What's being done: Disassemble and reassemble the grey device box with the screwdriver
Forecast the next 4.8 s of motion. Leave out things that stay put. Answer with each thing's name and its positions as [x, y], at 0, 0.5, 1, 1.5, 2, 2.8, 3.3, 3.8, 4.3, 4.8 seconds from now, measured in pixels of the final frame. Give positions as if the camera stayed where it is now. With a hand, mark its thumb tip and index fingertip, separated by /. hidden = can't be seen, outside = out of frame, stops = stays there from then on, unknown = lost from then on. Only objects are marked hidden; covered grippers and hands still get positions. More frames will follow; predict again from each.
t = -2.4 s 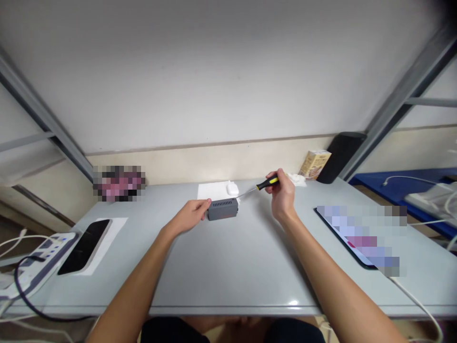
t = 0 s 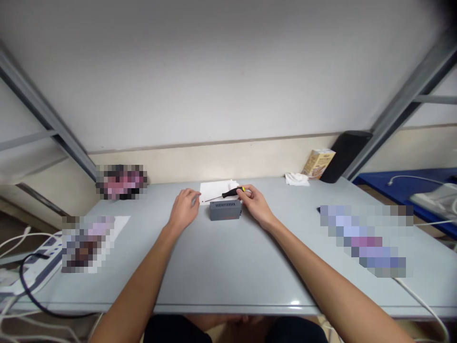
black and yellow screwdriver: [226, 194] [226, 194] [226, 192] [238, 184] [239, 187] [250, 180] [259, 181] [266, 196] [255, 209] [243, 214]
grey device box base with circuit board: [225, 209] [225, 209] [225, 209] [225, 209] [225, 209] [225, 209] [226, 209] [229, 216] stops
left hand: [198, 197]/[203, 196] [202, 202]/[203, 202] [202, 199]/[204, 201] [200, 191]/[204, 189] [211, 196]/[216, 197] [213, 198]/[217, 203] [221, 209]/[221, 204] [217, 203]/[217, 213] [221, 207]/[226, 207] [219, 205]/[224, 205]
right hand: [237, 189]/[238, 191] [237, 190]/[238, 191] [238, 188]/[238, 190] [252, 178]/[250, 178] [253, 178]/[251, 178] [265, 172]/[263, 176] [271, 174]/[270, 179] [274, 177]/[269, 181] [257, 199]/[254, 197] [244, 204]/[242, 201]

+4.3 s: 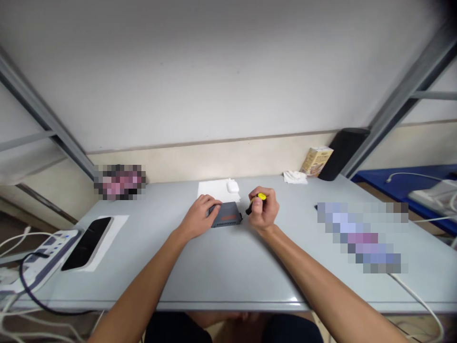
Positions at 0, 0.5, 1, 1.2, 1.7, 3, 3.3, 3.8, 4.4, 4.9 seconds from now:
black and yellow screwdriver: [251, 208] [239, 213] [228, 213] [232, 210] [251, 204] [257, 187] [230, 205] [233, 194] [234, 185] [227, 191]
grey vented device box cover: [226, 213] [224, 214] [222, 214] [223, 214] [224, 213] [225, 203] stops
tiny black case screw: hidden hidden [215, 231] [215, 231] [215, 231] [215, 231] [215, 231] [210, 211] [206, 191] [204, 196]
left hand: [218, 206]/[223, 206] [216, 204]/[222, 204] [216, 204]/[221, 205] [213, 203]/[219, 207] [226, 224]/[231, 210] [220, 203]/[224, 200] [206, 191]/[213, 194] [207, 194]/[214, 202] [206, 193]/[208, 192] [203, 198]/[205, 196]
right hand: [253, 197]/[250, 196] [240, 203]/[239, 200] [232, 206]/[231, 200] [238, 200]/[238, 196] [243, 201]/[244, 201] [272, 170]/[268, 175] [235, 189]/[234, 189] [244, 180]/[242, 181] [248, 177]/[247, 179] [238, 184]/[238, 185]

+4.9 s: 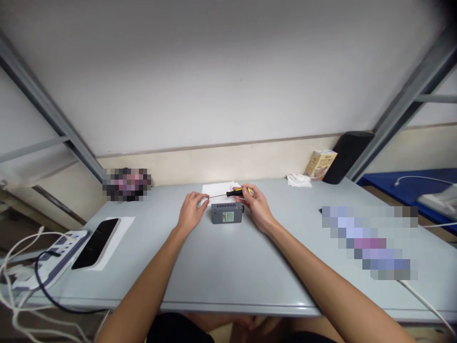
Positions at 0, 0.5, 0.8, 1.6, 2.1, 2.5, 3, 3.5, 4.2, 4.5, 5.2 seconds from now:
black and yellow screwdriver: [231, 193] [239, 188] [250, 186] [253, 198] [263, 196] [265, 196] [263, 193] [263, 189] [255, 187] [243, 189] [243, 190]
grey device box base with circuit board: [227, 214] [227, 214] [227, 214] [229, 217] [238, 216] [238, 212] [234, 213] stops
grey vented device box cover: [227, 206] [227, 206] [227, 205] [232, 226] [242, 223] [240, 214] [235, 217] stops
tiny black case screw: hidden hidden hidden hidden hidden [252, 222] hidden hidden [232, 198] [221, 200] [210, 201]
left hand: [207, 200]/[209, 198] [204, 199]/[208, 198] [217, 207]/[219, 202] [226, 229]/[229, 211] [237, 223]/[234, 214] [230, 209]/[230, 218] [218, 214]/[221, 214] [207, 201]/[210, 203] [227, 209]/[230, 200] [219, 200]/[221, 202] [208, 198]/[211, 201]
right hand: [242, 187]/[241, 188] [252, 180]/[250, 183] [265, 175]/[261, 179] [260, 177]/[257, 181] [274, 172]/[269, 179] [275, 172]/[270, 179] [276, 171]/[270, 179] [278, 171]/[272, 179] [272, 171]/[267, 178] [258, 176]/[254, 180] [257, 180]/[255, 183]

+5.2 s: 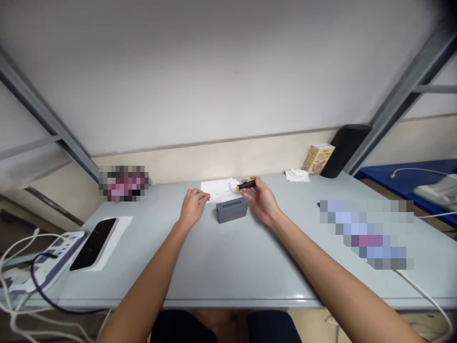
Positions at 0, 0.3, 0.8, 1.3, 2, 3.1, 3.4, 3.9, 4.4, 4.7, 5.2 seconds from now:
black and yellow screwdriver: [241, 187] [249, 183] [240, 189] [236, 189] [246, 196] [238, 195] [243, 195] [243, 199] [241, 197] [241, 196] [237, 196]
grey device box base with circuit board: [231, 210] [231, 210] [235, 215] [233, 219] [226, 220] stops
grey vented device box cover: [232, 212] [232, 212] [236, 214] [237, 217] [247, 215] stops
left hand: [207, 196]/[210, 198] [220, 204]/[223, 198] [226, 207]/[231, 203] [224, 207]/[230, 208] [218, 218]/[226, 203] [220, 211]/[223, 213] [221, 209]/[221, 213] [224, 208]/[224, 214] [226, 194]/[226, 196] [233, 193]/[231, 196] [236, 228]/[240, 213]
right hand: [256, 176]/[253, 179] [264, 176]/[260, 178] [253, 180]/[251, 185] [253, 178]/[251, 183] [254, 178]/[253, 184] [247, 181]/[244, 183] [251, 179]/[249, 181] [247, 183]/[245, 185] [240, 186]/[236, 184] [240, 186]/[238, 181] [237, 188]/[235, 183]

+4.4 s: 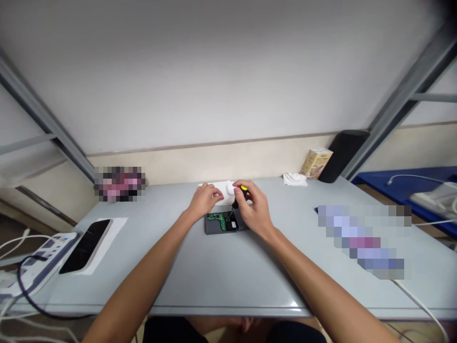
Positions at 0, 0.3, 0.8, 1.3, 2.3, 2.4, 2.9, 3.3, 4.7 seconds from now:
left hand: [223, 196]/[223, 199] [230, 195]/[228, 199] [231, 231]/[236, 216] [230, 231]/[227, 221] [230, 232]/[226, 224] [230, 232]/[226, 224] [229, 231]/[224, 225] stops

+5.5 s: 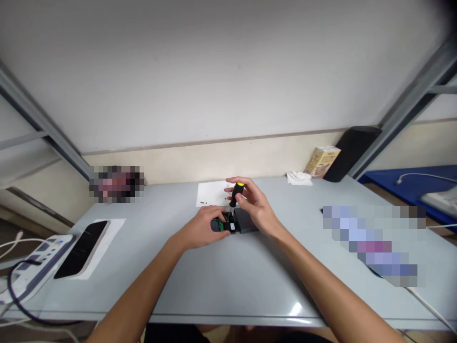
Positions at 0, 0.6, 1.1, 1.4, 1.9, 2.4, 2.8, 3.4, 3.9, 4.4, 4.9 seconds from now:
black and yellow screwdriver: [233, 201] [235, 200] [235, 201] [236, 201] [236, 200] [235, 201] [236, 199] [248, 193] [253, 192] [255, 191] [230, 210]
left hand: [229, 234]/[223, 228] [227, 232]/[224, 221] [222, 228]/[225, 221] [223, 229]/[225, 222] [223, 228]/[225, 221] [222, 228]/[225, 220] [223, 225]/[225, 221] [216, 203]/[218, 206] [221, 196]/[221, 200] [217, 236]/[218, 209] [215, 239]/[215, 211]
right hand: [233, 196]/[232, 185] [236, 194]/[237, 182] [235, 195]/[235, 184] [235, 195]/[236, 185] [234, 196]/[235, 185] [234, 196]/[234, 186] [236, 194]/[238, 183] [253, 182]/[261, 179] [256, 182]/[262, 177] [257, 182]/[262, 173] [222, 224]/[219, 212]

